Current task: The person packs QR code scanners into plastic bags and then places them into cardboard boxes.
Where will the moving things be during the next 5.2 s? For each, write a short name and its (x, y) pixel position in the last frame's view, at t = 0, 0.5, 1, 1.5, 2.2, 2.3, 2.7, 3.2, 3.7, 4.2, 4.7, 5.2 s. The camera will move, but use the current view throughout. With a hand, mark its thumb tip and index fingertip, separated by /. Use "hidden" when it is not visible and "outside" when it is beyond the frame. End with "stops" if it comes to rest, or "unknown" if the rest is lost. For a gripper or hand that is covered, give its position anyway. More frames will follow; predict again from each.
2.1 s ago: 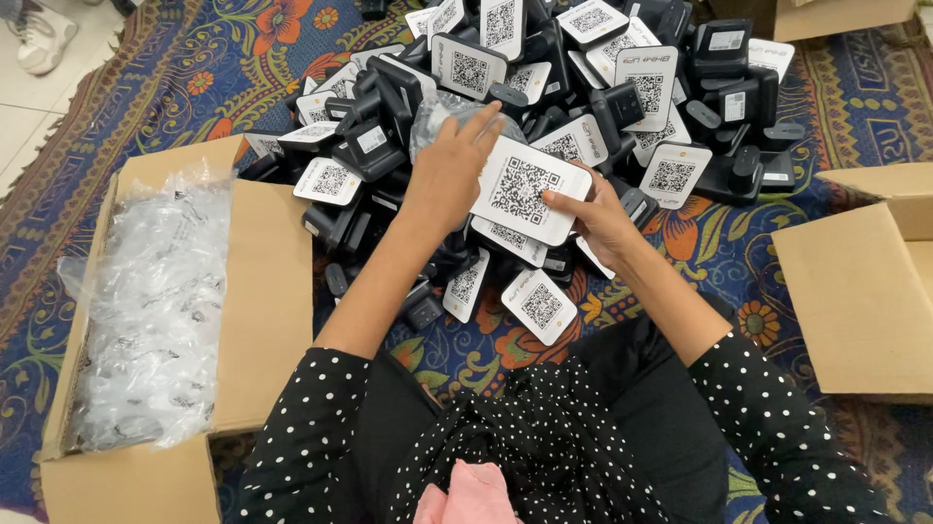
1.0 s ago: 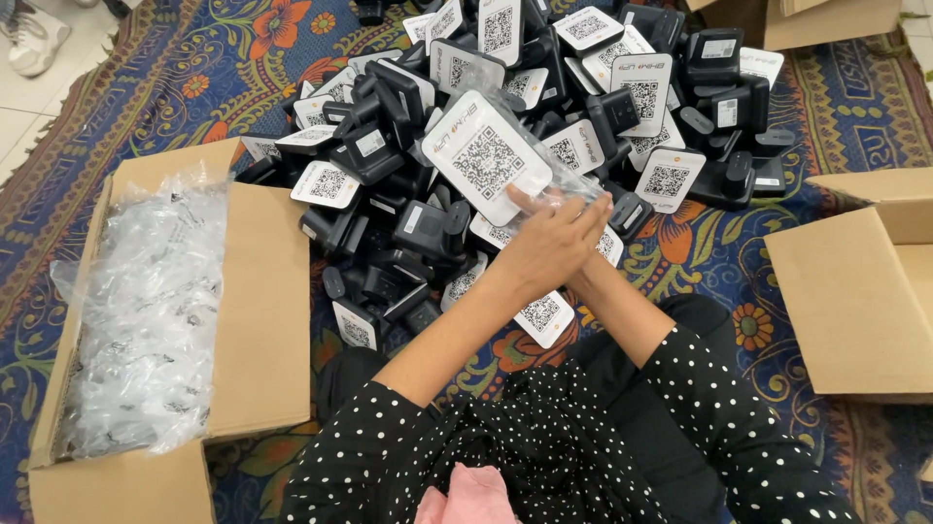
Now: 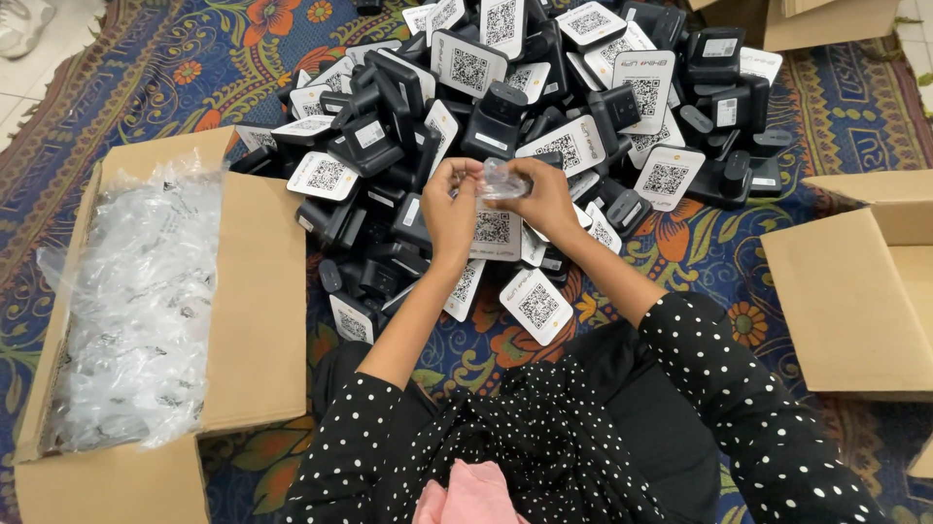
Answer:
black scanner with white QR face: (494, 226) (511, 226) (521, 221) (523, 214) (730, 189) (769, 182) (816, 164) (825, 142) (903, 191) (887, 182) (857, 196) (927, 183)
clear plastic bag: (499, 196) (501, 203) (519, 194) (524, 209) (726, 197) (761, 196) (808, 178) (816, 156) (907, 189) (891, 172) (859, 189) outside
open cardboard box: (869, 284) (869, 284) (869, 284) (869, 284) (869, 284) outside outside (914, 297) (929, 303) (930, 303) outside outside
left hand: (471, 177)/(480, 170) (484, 208)/(486, 196) (514, 202)/(480, 144) (502, 187)/(497, 182) (679, 176)/(661, 175) (701, 165)/(691, 169) (737, 148)/(726, 152) (751, 122)/(735, 126) (847, 192)/(833, 172) (768, 229)/(764, 228) (779, 199)/(761, 167) (814, 208)/(815, 200)
right hand: (490, 206)/(499, 172) (525, 190)/(511, 183) (530, 161)/(540, 136) (531, 192)/(524, 197) (751, 179)/(775, 172) (783, 239)/(879, 217) (788, 244)/(808, 242) (728, 230)/(730, 223) (814, 231)/(826, 212) (829, 225)/(816, 212) (792, 231)/(819, 205) (837, 190)/(874, 185)

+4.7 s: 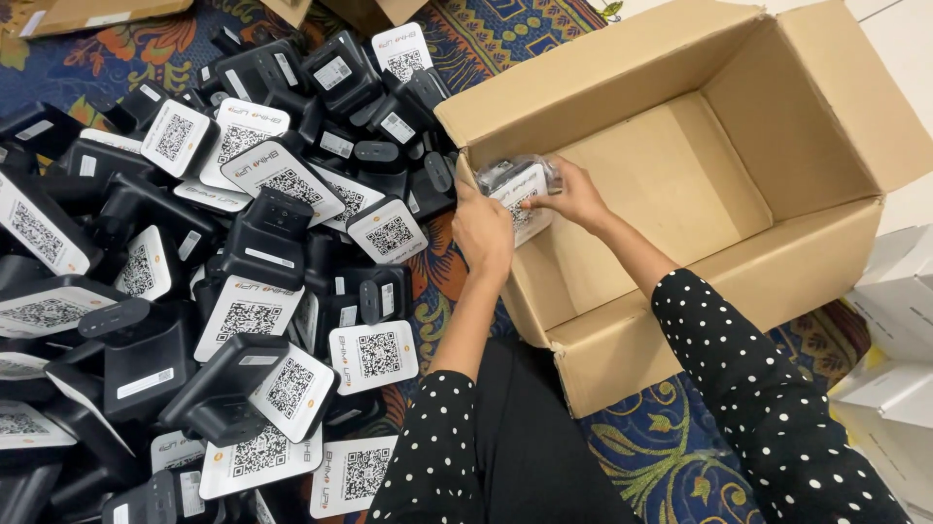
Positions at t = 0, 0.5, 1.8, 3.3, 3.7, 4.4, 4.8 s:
black scanner with white QR face: (522, 199) (554, 195) (488, 230) stops
clear plastic bag: (520, 189) (562, 180) (486, 224) stops
open cardboard box: (663, 196) (712, 212) (678, 204) (649, 235) (629, 215) (609, 232) (609, 232)
black scanner with white label: hidden hidden hidden hidden hidden (430, 294) (391, 290)
black scanner with white QR face: hidden hidden hidden (381, 217) (381, 217) (383, 216) (325, 240)
left hand: (485, 198)/(450, 173) (517, 189)/(517, 172) (442, 152)/(437, 143) (452, 239)/(440, 224) (427, 261)/(420, 231) (412, 308)/(382, 297) (349, 324)/(342, 310)
right hand: (525, 204)/(529, 162) (516, 175)/(547, 136) (495, 219)/(509, 179) (468, 227)/(470, 209) (460, 227)/(460, 212) (407, 212)/(405, 208) (334, 205)/(317, 204)

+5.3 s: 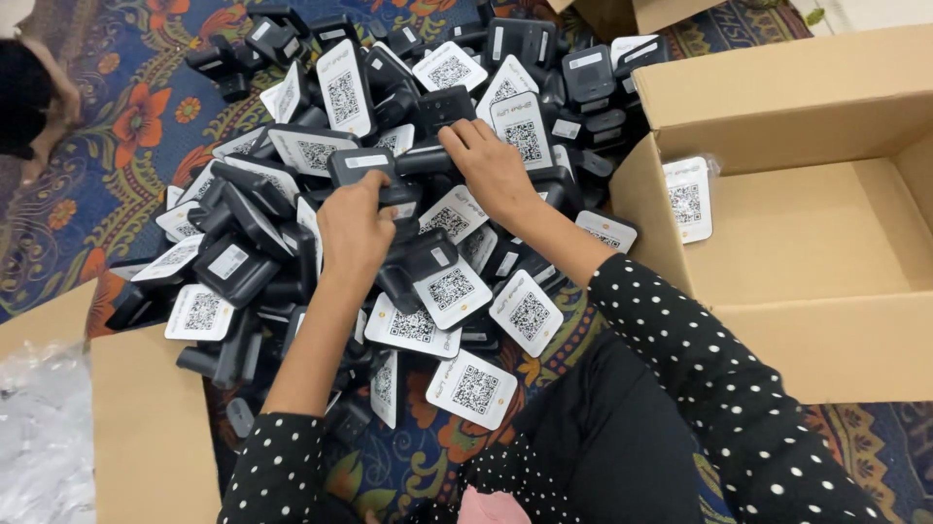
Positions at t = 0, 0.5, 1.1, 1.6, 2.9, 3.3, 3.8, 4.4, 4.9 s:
open cardboard box: (787, 218) (787, 218) (843, 210) (708, 405) stops
clear plastic bag: hidden hidden hidden hidden hidden (53, 378) (408, 338) (408, 341) (389, 350)
black scanner with white label: (372, 180) (405, 201) stops
black scanner with white QR face: (434, 148) (453, 158) stops
left hand: (398, 214)/(387, 187) (546, 222)/(560, 188) (573, 256)/(589, 242) (539, 275)/(542, 256) (100, 410)/(65, 403) (167, 403)/(145, 379) (348, 406)/(345, 397) (303, 393)/(269, 380) (433, 381)/(422, 364)
right hand: (464, 162)/(446, 140) (574, 175)/(604, 131) (629, 183)/(642, 183) (551, 205)/(576, 173) (228, 379)/(193, 355) (220, 407)/(210, 373) (467, 354)/(445, 343) (489, 336)/(476, 337) (442, 352)/(444, 346)

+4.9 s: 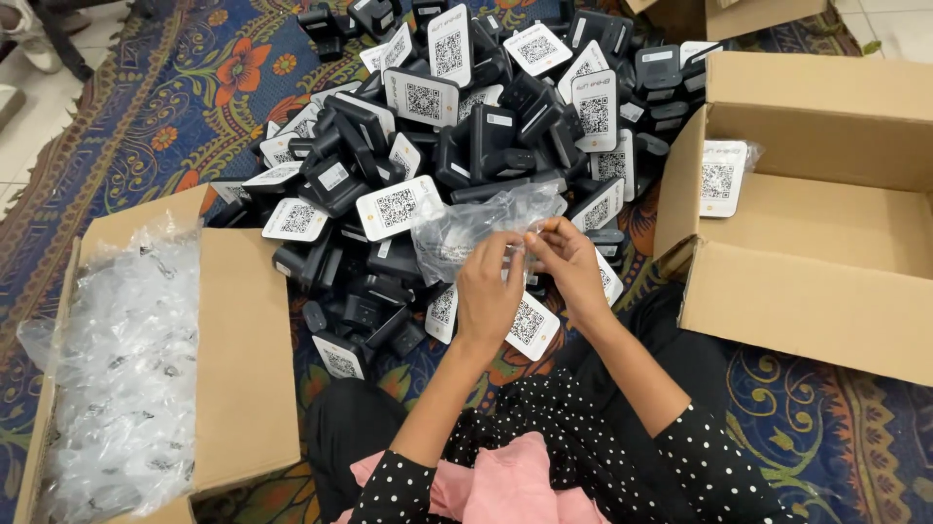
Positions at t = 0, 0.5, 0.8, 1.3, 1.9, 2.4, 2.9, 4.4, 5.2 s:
black scanner with white QR face: (506, 186) (506, 186) (506, 186) (506, 186) (525, 190) (516, 221) (580, 132) (492, 193) (495, 213)
clear plastic bag: (488, 226) (502, 211) (432, 205) (409, 185) (442, 197) (455, 216) (458, 219) (458, 168) (486, 181)
left hand: (524, 252)/(516, 237) (465, 216)/(459, 202) (394, 210)/(408, 168) (377, 209)/(380, 176) (411, 213)/(422, 190) (417, 221)/(432, 192) (424, 207)/(444, 172) (507, 224)/(535, 161) (480, 184)/(476, 135)
right hand: (531, 237)/(531, 235) (517, 211)/(518, 198) (496, 202)/(486, 195) (466, 212)/(472, 177) (527, 188)/(540, 184) (541, 228)/(538, 222) (613, 176)/(588, 136) (526, 214)/(537, 186) (483, 178)/(469, 175)

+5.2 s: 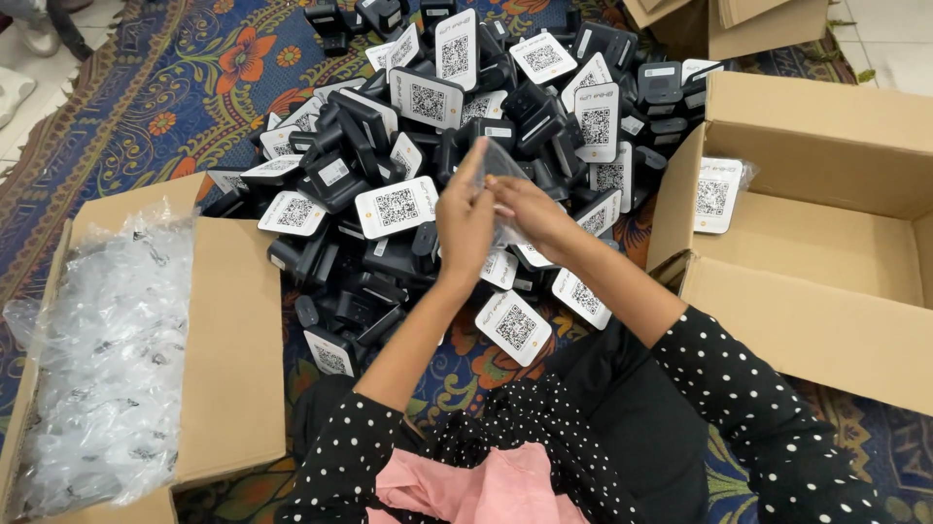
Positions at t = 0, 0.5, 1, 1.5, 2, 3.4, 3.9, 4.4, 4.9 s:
black scanner with white QR face: (714, 195) (714, 195) (714, 195) (714, 195) (714, 195) (708, 213) (710, 198) stops
clear plastic bag: (720, 189) (720, 189) (720, 189) (720, 189) (720, 189) (713, 209) (713, 192) stops
black scanner with white QR face: (503, 221) (475, 224) (478, 240) (492, 253) (549, 130) (764, 231) (758, 210) stops
clear plastic bag: (499, 189) (471, 187) (481, 221) (493, 244) (557, 140) (767, 226) (760, 205) stops
left hand: (489, 192)/(488, 143) (459, 191)/(443, 155) (472, 210)/(474, 165) (487, 237)/(479, 217) (512, 146)/(515, 144) (690, 283)/(713, 256) (617, 208)/(636, 178) (356, 240)/(343, 214) (202, 259)/(173, 238)
right hand: (492, 186)/(477, 182) (470, 222)/(477, 181) (492, 187)/(498, 171) (513, 212)/(507, 203) (639, 169)/(619, 174) (771, 248)/(797, 219) (671, 174)/(700, 137) (387, 244)/(373, 214) (281, 281)/(263, 255)

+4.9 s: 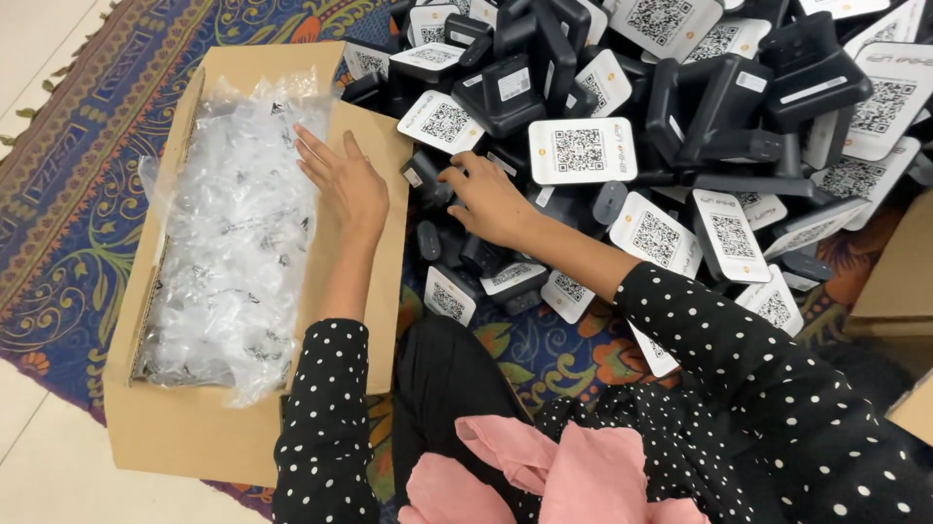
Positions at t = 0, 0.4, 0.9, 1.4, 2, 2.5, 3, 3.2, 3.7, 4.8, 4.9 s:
clear plastic bag: hidden (352, 83) (634, 141) (795, 200) (731, 179) (664, 170) (712, 113) (713, 112) (695, 107) (734, 75) (757, 66)
black scanner with white QR face: (730, 234) (730, 234) (730, 234) (730, 234) (730, 234) (730, 234) (730, 234) (711, 236) (704, 220) (767, 150) (744, 170)
left hand: (365, 161)/(342, 131) (376, 132)/(353, 105) (562, 153)/(600, 119) (764, 184)/(813, 186) (679, 93)/(641, 68) (613, 70)/(592, 70) (701, 186)/(736, 156) (686, 176)/(723, 164) (647, 164)/(711, 124) (683, 130)/(780, 79) (692, 126)/(796, 79)
right hand: (453, 213)/(443, 178) (460, 197)/(454, 161) (704, 135)/(696, 135) (724, 202)/(698, 186) (639, 238)/(678, 130) (654, 308)/(634, 215) (688, 244)/(686, 199) (736, 241)/(734, 219) (733, 264)/(743, 226) (848, 228)/(861, 192) (824, 237)/(832, 207)

